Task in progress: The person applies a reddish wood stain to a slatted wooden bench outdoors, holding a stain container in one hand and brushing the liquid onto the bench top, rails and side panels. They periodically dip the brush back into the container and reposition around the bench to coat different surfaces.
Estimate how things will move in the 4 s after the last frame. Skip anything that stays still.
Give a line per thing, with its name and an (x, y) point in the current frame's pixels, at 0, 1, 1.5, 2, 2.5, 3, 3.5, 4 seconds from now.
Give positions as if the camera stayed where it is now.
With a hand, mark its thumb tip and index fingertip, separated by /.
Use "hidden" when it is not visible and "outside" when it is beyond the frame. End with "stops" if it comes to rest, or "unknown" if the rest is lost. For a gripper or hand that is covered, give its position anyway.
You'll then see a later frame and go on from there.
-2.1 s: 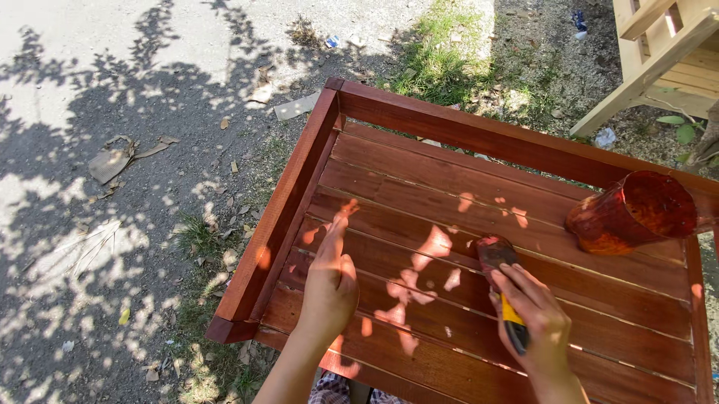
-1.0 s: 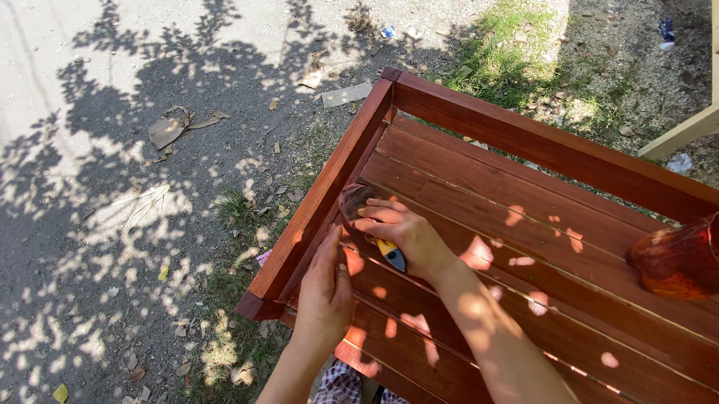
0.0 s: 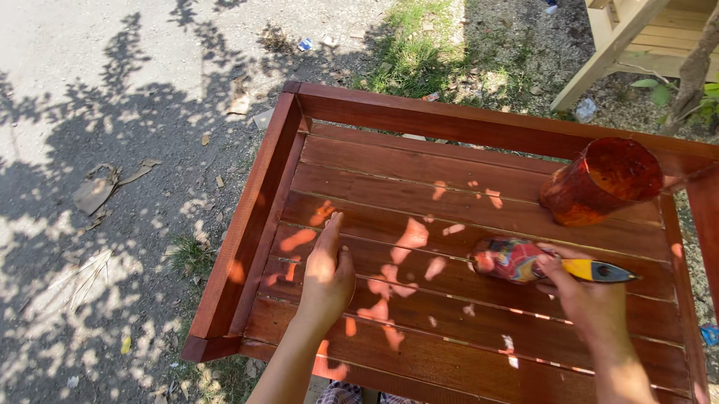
paintbrush with yellow and black handle: (545, 265) (505, 251) (469, 223) (489, 229) (509, 228) (377, 185) (319, 181) (464, 221)
left hand: (341, 249)/(337, 215) (335, 231)/(336, 202) (364, 209)/(356, 183) (381, 210)/(370, 183) (372, 215)/(361, 188) (312, 237)/(298, 203) (302, 246)/(295, 220) (361, 247)/(349, 215)
right hand: (546, 259)/(546, 250) (494, 253)/(497, 232) (460, 219)/(460, 207) (488, 225)/(482, 214) (494, 223)/(495, 216) (358, 180)/(363, 175) (305, 176)/(312, 167) (450, 217)/(454, 206)

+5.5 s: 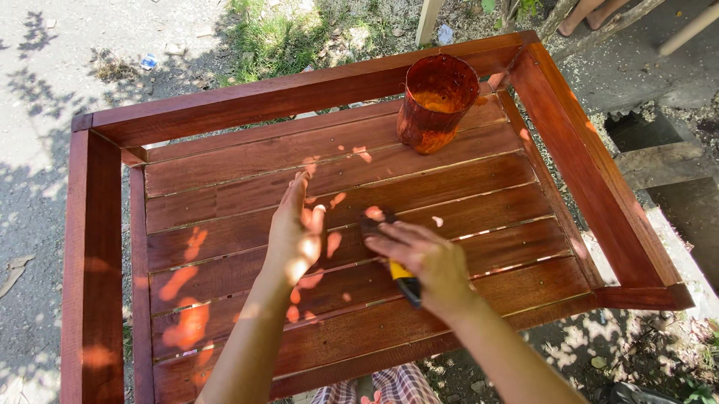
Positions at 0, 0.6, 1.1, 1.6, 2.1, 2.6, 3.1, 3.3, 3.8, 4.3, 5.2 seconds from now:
paintbrush with yellow and black handle: (394, 258) (419, 231) (299, 252) (493, 189) (429, 213) (513, 185) (515, 190) (517, 199) (517, 187) (507, 177) (247, 264)
red-stained plastic container: (436, 103) (436, 103) (436, 103) (436, 103) (436, 103) (430, 108) (425, 107) (427, 107) (413, 114) (330, 125) (147, 173)
left hand: (318, 200)/(303, 171) (259, 231)/(245, 198) (218, 234)/(200, 202) (291, 218)/(283, 185) (338, 200)/(331, 165) (439, 150)/(397, 98) (459, 137)/(411, 94) (463, 132)/(418, 88) (449, 144)/(406, 97) (360, 163)/(300, 114) (187, 212)/(91, 175)
right hand: (395, 260)/(376, 239) (423, 238)/(404, 211) (304, 255)/(278, 241) (488, 197)/(474, 178) (429, 226)/(411, 201) (514, 198)/(504, 166) (515, 200)/(513, 170) (516, 208)/(515, 177) (510, 188)/(515, 162) (498, 181)/(501, 161) (251, 271)/(241, 238)

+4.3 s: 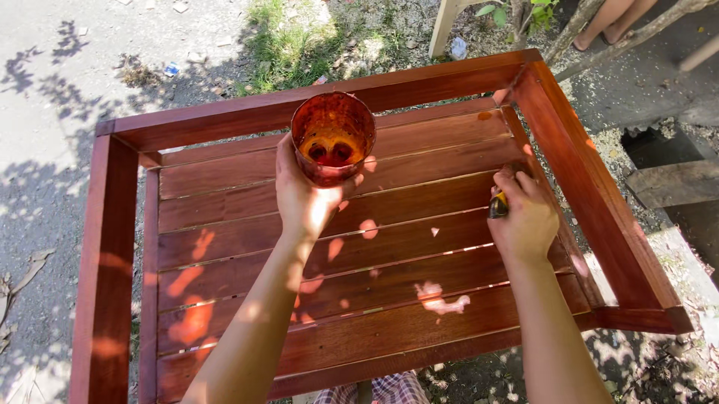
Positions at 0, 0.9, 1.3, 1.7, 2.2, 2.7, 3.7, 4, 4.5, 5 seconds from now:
paintbrush with yellow and black handle: (503, 193) (248, 267) (211, 257) (193, 215) (319, 189) (473, 177) (419, 212) (397, 215) (432, 196) (415, 180)
red-stained plastic container: (333, 138) (135, 185) (78, 172) (41, 179) (114, 169) (275, 165) (395, 212) (398, 211) (382, 202) (346, 188)
left hand: (359, 176)/(303, 129) (193, 218)/(108, 181) (150, 201)/(46, 181) (115, 200)/(3, 186) (133, 205)/(92, 170) (304, 202)/(241, 158) (372, 224)/(358, 180) (375, 217)/(359, 179) (359, 227)/(339, 180) (348, 232)/(307, 168)
right hand: (495, 197)/(497, 177) (252, 275)/(244, 243) (190, 262)/(189, 240) (175, 209)/(178, 202) (301, 190)/(303, 182) (457, 177)/(459, 166) (394, 213)/(401, 190) (374, 216)/(381, 198) (411, 190)/(410, 173) (419, 164)/(408, 159)

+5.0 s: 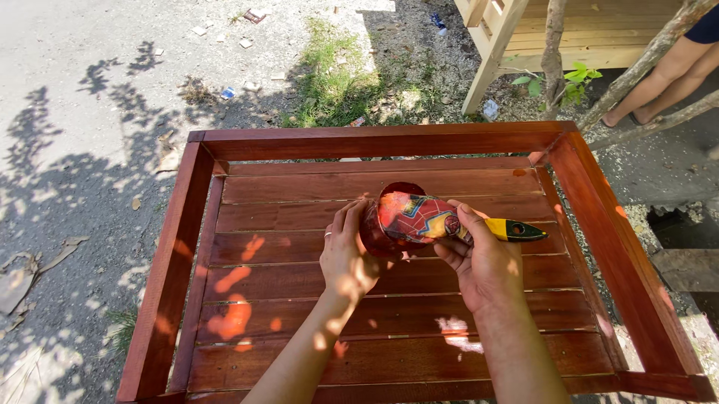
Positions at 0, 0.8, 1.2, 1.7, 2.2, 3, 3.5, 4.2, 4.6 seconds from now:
paintbrush with yellow and black handle: (458, 223) (320, 189) (293, 185) (375, 186) (516, 201) (510, 237) (513, 224) (502, 226) (464, 230)
red-stained plastic container: (393, 221) (210, 194) (192, 200) (252, 188) (348, 185) (387, 193) (391, 190) (379, 191) (361, 189)
left hand: (389, 260)/(364, 200) (252, 220)/(200, 204) (237, 223)/(183, 208) (292, 213)/(235, 182) (373, 219)/(335, 188) (409, 234)/(372, 189) (412, 229)/(377, 187) (402, 227)/(364, 187) (386, 226)/(349, 186)
right hand: (465, 209)/(454, 205) (311, 183)/(313, 178) (280, 182)/(284, 178) (364, 184)/(365, 180) (503, 196)/(509, 191) (508, 245)/(504, 222) (509, 237)/(502, 214) (511, 238)/(510, 205) (456, 247)/(464, 212)

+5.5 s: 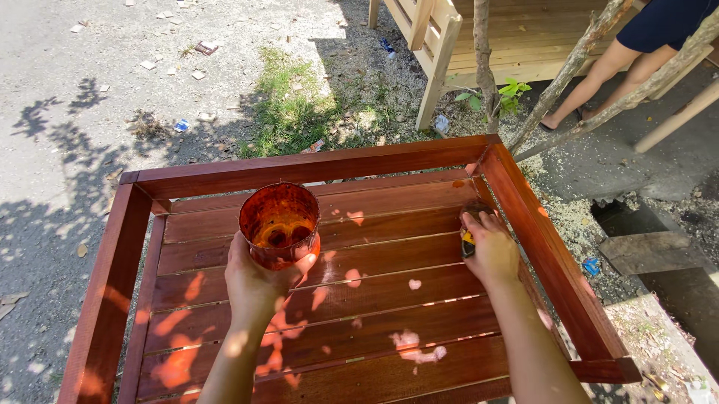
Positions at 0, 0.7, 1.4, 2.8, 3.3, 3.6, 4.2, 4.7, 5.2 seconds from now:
paintbrush with yellow and black handle: (470, 230) (285, 263) (324, 215) (193, 225) (186, 228) (227, 203) (212, 205) (237, 222) (190, 218)
red-stained plastic container: (280, 224) (188, 236) (155, 227) (172, 292) (172, 293) (176, 287) (175, 291) (174, 296) (158, 312)
left hand: (310, 256)/(267, 225) (238, 256)/(181, 232) (204, 246)/(135, 233) (221, 291)/(157, 288) (220, 292)/(155, 289) (220, 291)/(153, 285) (217, 296)/(153, 286) (219, 303)/(152, 287) (208, 320)/(145, 304)
right hand: (465, 249)/(464, 212) (288, 277)/(271, 247) (322, 227)/(306, 211) (199, 236)/(179, 231) (192, 239)/(171, 233) (224, 218)/(208, 209) (209, 219)/(195, 214) (235, 235)/(220, 232) (172, 210)/(180, 214)

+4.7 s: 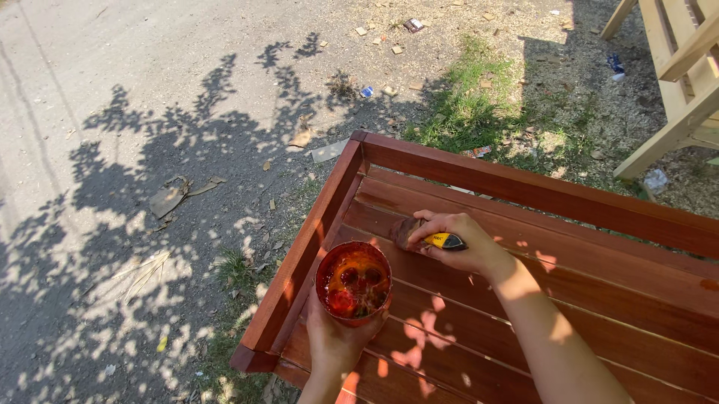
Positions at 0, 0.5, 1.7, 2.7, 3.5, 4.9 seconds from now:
paintbrush with yellow and black handle: (430, 238) (380, 207) outside (596, 329) (639, 326) outside
red-stained plastic container: (354, 283) (335, 288) (473, 294) (440, 258) (430, 258) (454, 251)
left hand: (387, 312)/(340, 265) (370, 319)/(328, 275) (438, 283)/(467, 272) (467, 306)/(429, 249) (459, 304)/(417, 249) (484, 297)/(445, 240)
right hand: (422, 249)/(411, 240) (372, 196)/(373, 200) (701, 338)/outside (579, 311)/(591, 310) (621, 338)/(614, 309) outside

